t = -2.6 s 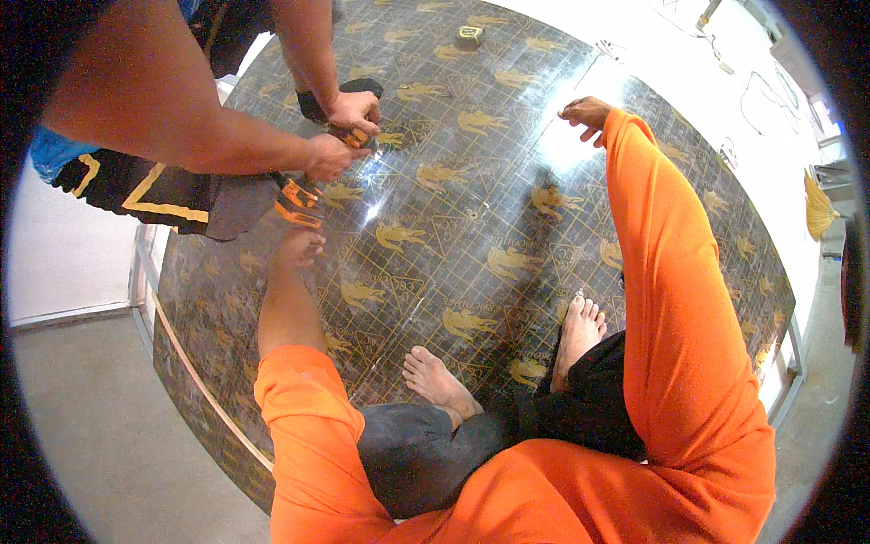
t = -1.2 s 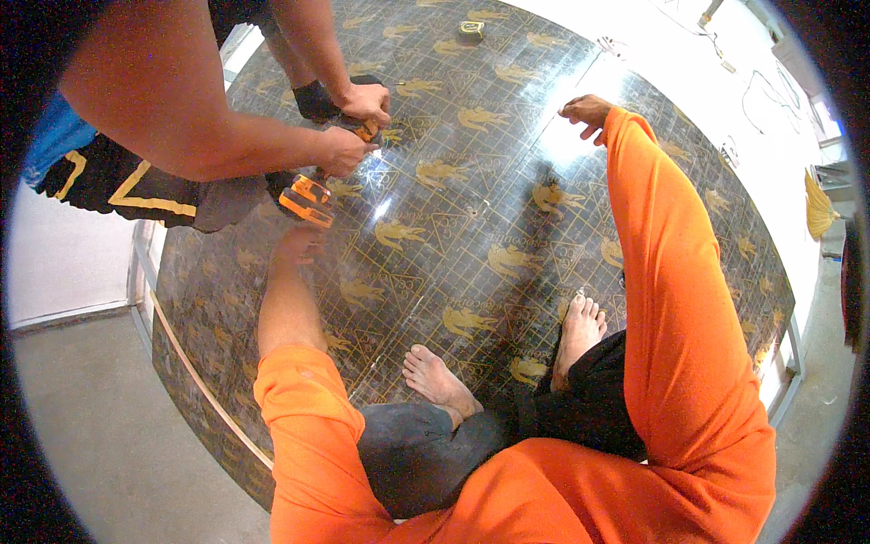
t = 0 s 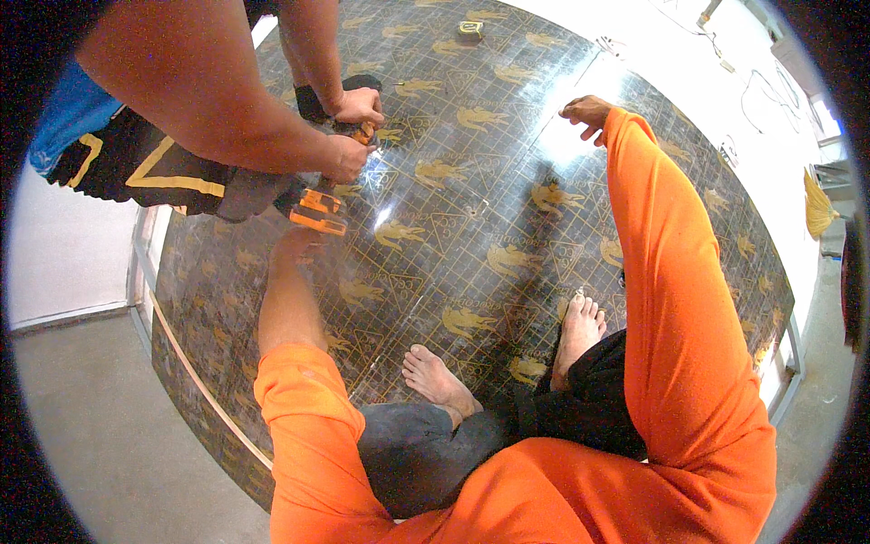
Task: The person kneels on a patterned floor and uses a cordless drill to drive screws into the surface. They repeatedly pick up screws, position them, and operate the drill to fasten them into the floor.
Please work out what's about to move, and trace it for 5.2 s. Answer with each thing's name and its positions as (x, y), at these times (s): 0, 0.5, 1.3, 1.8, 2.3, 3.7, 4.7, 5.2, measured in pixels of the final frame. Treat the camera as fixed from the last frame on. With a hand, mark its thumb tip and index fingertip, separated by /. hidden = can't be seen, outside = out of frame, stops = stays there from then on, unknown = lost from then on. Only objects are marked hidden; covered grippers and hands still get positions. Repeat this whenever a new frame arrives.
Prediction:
left hand: (319, 233)/(322, 233) (317, 233)/(320, 233) (320, 237)/(320, 234) (324, 240)/(323, 234) (301, 248)/(303, 243) (309, 457)/(301, 460) (301, 450)/(294, 450) (427, 358)/(416, 359)
right hand: (560, 111)/(563, 111) (558, 112)/(559, 112) (558, 111)/(559, 112) (558, 110)/(560, 111) (562, 113)/(566, 113) (642, 112)/(649, 107) (623, 115)/(627, 115) (650, 142)/(630, 123)

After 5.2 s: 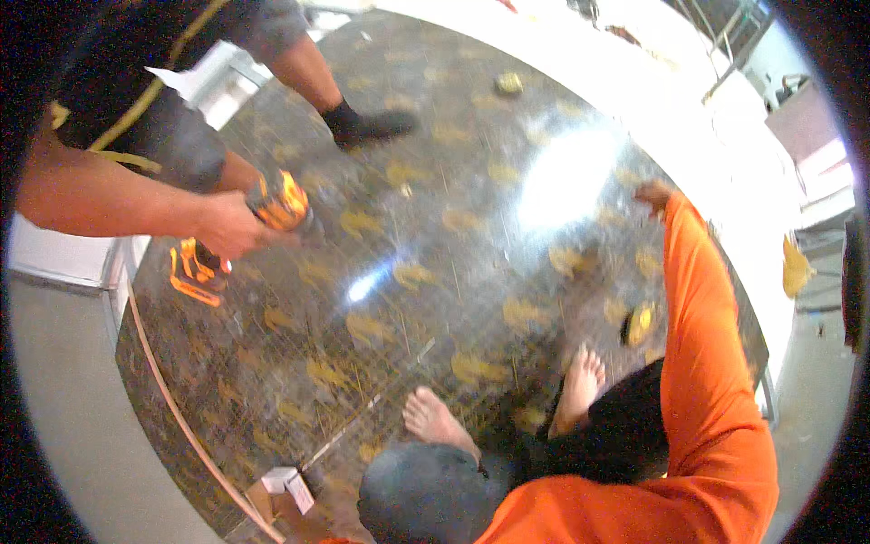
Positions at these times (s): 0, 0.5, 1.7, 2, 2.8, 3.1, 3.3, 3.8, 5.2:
orange and black cordless drill: (252, 224) (252, 224) (252, 224) (252, 224) (252, 224) (252, 224) (252, 224) (252, 224) (593, 289)
handful of black screws: hidden hidden hidden hidden (326, 386) (354, 307) (359, 292) (358, 300) hidden
left hand: (426, 402)/(414, 402) (421, 384)/(412, 384) (327, 450)/(324, 451) (319, 461)/(317, 462) (304, 381)/(310, 381) (347, 295)/(350, 297) (353, 290)/(357, 286) (340, 300)/(337, 291) (416, 198)/(401, 180)
right hand: (649, 216)/(633, 198) (618, 195)/(622, 192) (622, 201)/(624, 198) (624, 199)/(625, 197) (611, 190)/(613, 188) (614, 198)/(617, 194) (600, 196)/(601, 188) (252, 307)/(203, 183) (607, 271)/(630, 219)

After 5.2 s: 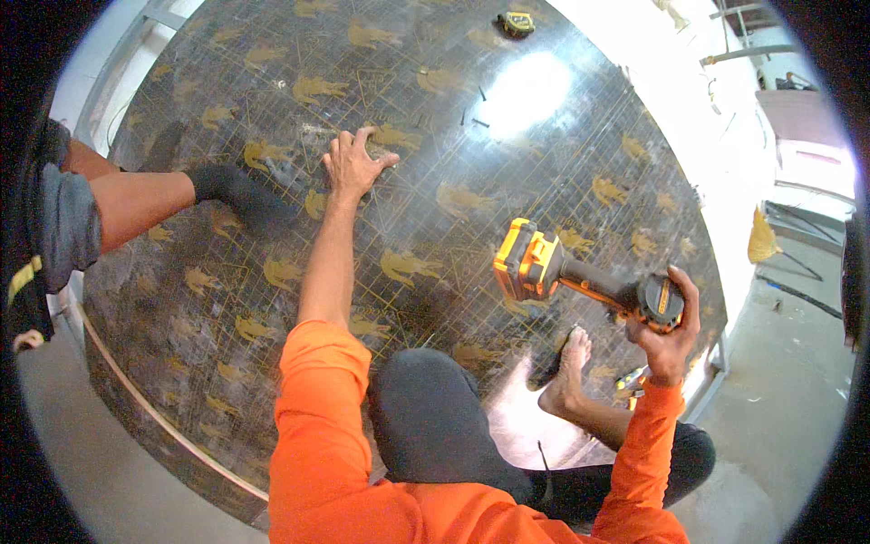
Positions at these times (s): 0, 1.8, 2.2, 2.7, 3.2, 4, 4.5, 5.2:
orange and black cordless drill: (598, 283) (550, 221) (347, 305) (261, 407) (259, 383) (595, 140) (572, 224) (551, 199)
single black screw: hidden hidden hidden hidden hidden (392, 327) (415, 214) (385, 163)
left hand: (392, 154)/(370, 131) (673, 319)/(649, 270) (453, 350)/(427, 323) (278, 396)/(273, 382) (271, 365)/(254, 338) (391, 299)/(390, 285) (384, 202)/(398, 184) (390, 175)/(408, 168)
right hand: (637, 316)/(671, 268) (710, 348)/(686, 225) (452, 157)/(456, 116) (417, 126)/(412, 98) (477, 113)/(476, 88) (651, 178)/(636, 118) (575, 283)/(537, 213) (501, 174)/(449, 129)

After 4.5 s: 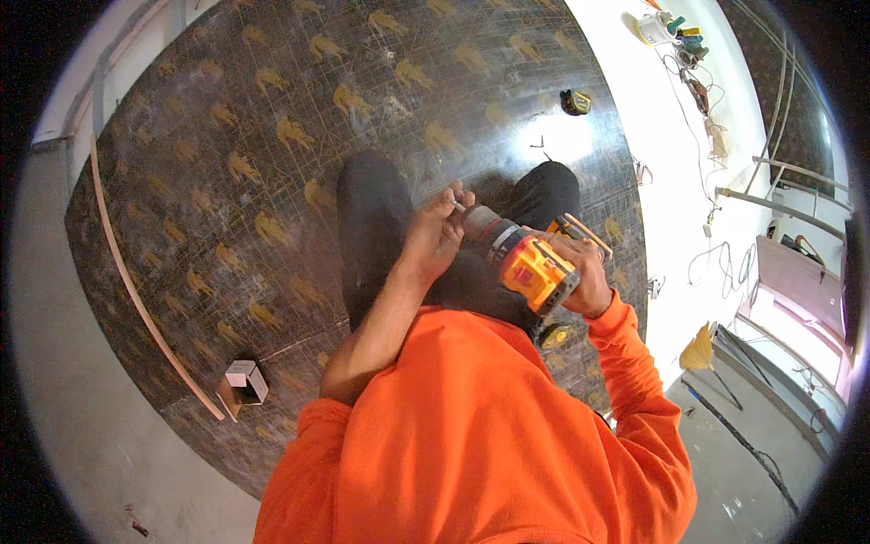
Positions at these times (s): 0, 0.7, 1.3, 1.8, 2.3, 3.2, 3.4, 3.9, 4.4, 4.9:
orange and black cordless drill: (541, 258) (518, 189) (499, 179) (488, 175) (491, 174) (491, 174) (488, 173) (491, 178) stops
single black screw: (455, 205) (440, 158) (445, 168) (444, 165) hidden hidden hidden hidden hidden hidden
left hand: (442, 189)/(453, 182) (441, 169)/(454, 170) (442, 167)/(451, 170) (438, 168)/(450, 167) (444, 160)/(459, 165) (446, 164)/(459, 168) (443, 163)/(456, 165) (445, 172)/(459, 173) stops
right hand: (530, 280)/(527, 238) (515, 208)/(499, 167) (499, 185)/(478, 157) (489, 182)/(469, 154) (489, 182)/(471, 159) (489, 179)/(470, 159) (487, 178)/(470, 159) (487, 183)/(470, 163) stops

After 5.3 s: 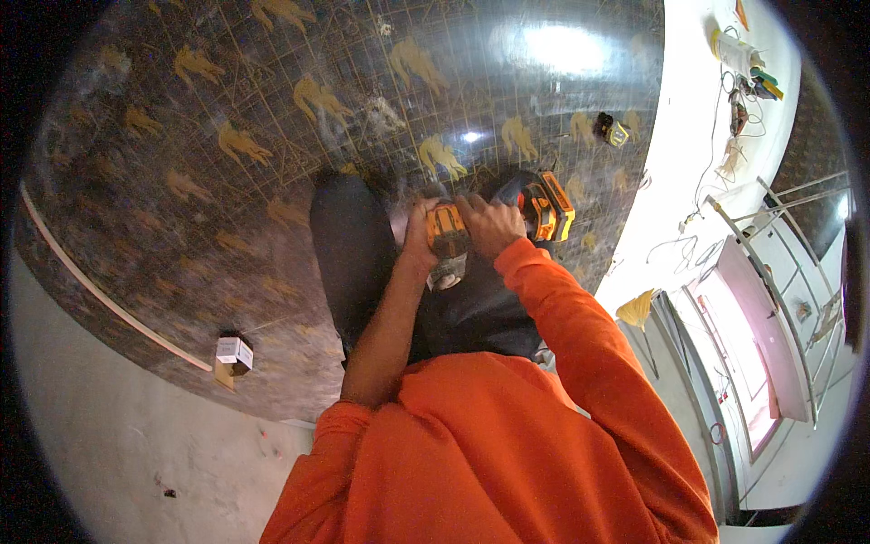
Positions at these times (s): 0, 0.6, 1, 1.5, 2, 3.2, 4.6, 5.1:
orange and black cordless drill: (478, 223) (479, 221) (479, 221) (478, 222) (478, 221) (478, 221) (441, 219) (435, 216)
left hand: (427, 196)/(444, 201) (427, 197)/(443, 201) (429, 198)/(444, 199) (429, 197)/(445, 202) (429, 196)/(445, 201) (430, 196)/(445, 201) (459, 216)/(456, 210) (457, 213)/(455, 205)
right hand: (475, 225)/(462, 199) (472, 222)/(460, 198) (473, 222)/(462, 198) (473, 222)/(461, 198) (473, 223)/(461, 199) (474, 223)/(461, 197) (440, 232)/(446, 223) (433, 235)/(443, 227)

